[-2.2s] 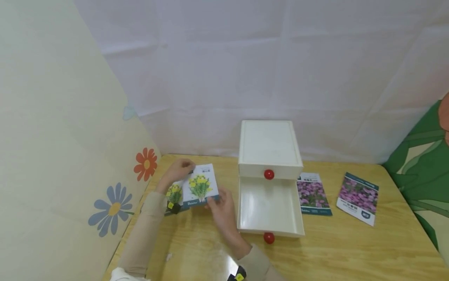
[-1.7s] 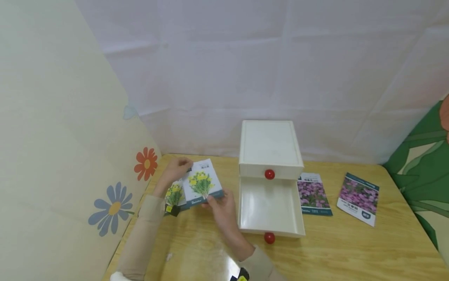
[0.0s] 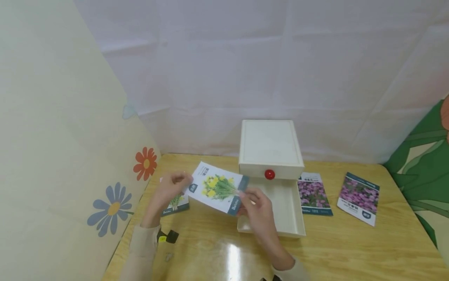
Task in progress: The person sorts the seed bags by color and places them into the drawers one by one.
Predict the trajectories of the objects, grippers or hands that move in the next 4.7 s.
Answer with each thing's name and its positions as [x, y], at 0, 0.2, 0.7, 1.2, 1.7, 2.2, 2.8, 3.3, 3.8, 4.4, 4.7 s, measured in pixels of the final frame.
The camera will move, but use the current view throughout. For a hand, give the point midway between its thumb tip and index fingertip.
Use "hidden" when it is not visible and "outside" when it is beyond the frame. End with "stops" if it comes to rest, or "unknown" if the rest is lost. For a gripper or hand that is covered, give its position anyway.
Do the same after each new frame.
yellow flower seed packet: [218, 188] [221, 189] [227, 192] [238, 195] [248, 197] [258, 198] [267, 197] [270, 193] [269, 189] stops
left hand: [194, 180] [195, 184] [202, 188] [213, 195] [223, 200] [233, 206] [241, 211] [243, 208] [244, 204] [245, 198] [245, 198]
right hand: [242, 195] [248, 196] [257, 199] [270, 201] [280, 204] [291, 206] [300, 206] [302, 204] [301, 199] [301, 195] [300, 194]

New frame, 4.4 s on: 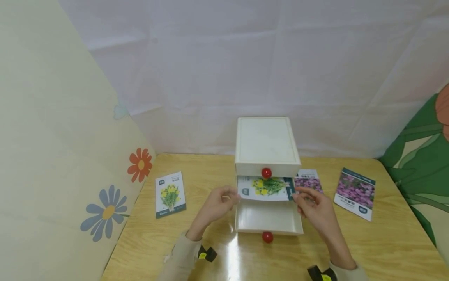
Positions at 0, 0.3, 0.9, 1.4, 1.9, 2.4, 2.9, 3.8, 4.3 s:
left hand: [242, 198] [243, 198] [243, 197] [241, 199] [234, 197] [216, 191] [193, 184] [170, 176] [167, 175]
right hand: [298, 193] [297, 192] [295, 193] [294, 195] [282, 199] [258, 198] [229, 200] [193, 198] [189, 196]

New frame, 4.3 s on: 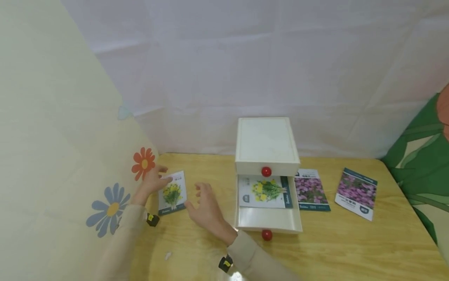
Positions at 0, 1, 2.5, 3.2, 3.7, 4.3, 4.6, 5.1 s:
left hand: [169, 174] [173, 180] [171, 187] [162, 184] [155, 180] [153, 181] [156, 182] [157, 188]
right hand: [190, 194] [194, 200] [186, 207] [190, 201] [186, 199] [186, 201] [187, 201] [195, 207]

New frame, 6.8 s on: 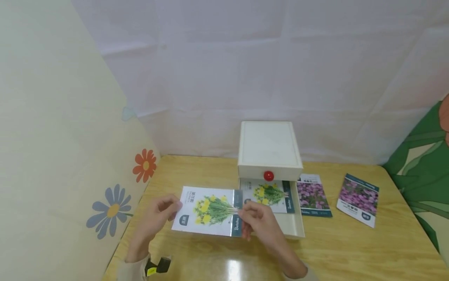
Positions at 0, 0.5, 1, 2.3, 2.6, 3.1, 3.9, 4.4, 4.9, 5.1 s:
yellow flower seed packet: [208, 211] [217, 212] [221, 212] [241, 210] [247, 208] [254, 208] [265, 206] [268, 206] stops
left hand: [182, 208] [190, 210] [194, 211] [214, 208] [219, 208] [227, 206] [237, 210] [242, 210] stops
right hand: [239, 218] [248, 220] [253, 219] [274, 216] [278, 215] [285, 215] [295, 210] [299, 210] stops

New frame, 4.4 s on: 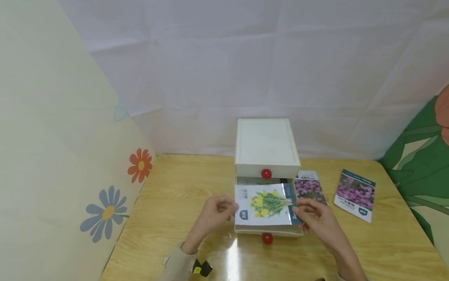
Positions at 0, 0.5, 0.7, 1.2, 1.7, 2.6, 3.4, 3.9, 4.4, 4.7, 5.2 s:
white drawer with red knob: [267, 229] [267, 229] [267, 229] [267, 229] [267, 229] [267, 229] [267, 229] [266, 214] stops
left hand: [240, 209] [241, 211] [240, 210] [242, 211] [239, 209] [235, 194] [237, 168] [241, 159] stops
right hand: [297, 208] [299, 210] [299, 212] [299, 215] [300, 215] [294, 221] [266, 243] [264, 245] [265, 245] [265, 243] [266, 241]

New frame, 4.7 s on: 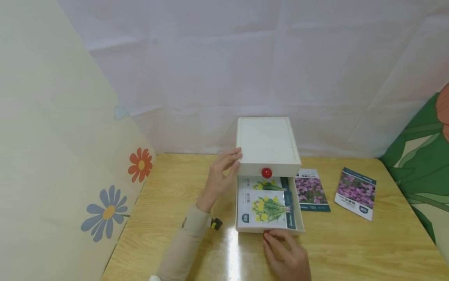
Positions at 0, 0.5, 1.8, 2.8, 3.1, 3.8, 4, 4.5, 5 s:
white drawer with red knob: [269, 212] [269, 212] [268, 207] [268, 204] [268, 204] [268, 200] [267, 198] stops
right hand: [266, 242] [267, 240] [267, 227] [266, 222] [266, 221] [267, 217] [266, 216] [266, 215] [266, 211]

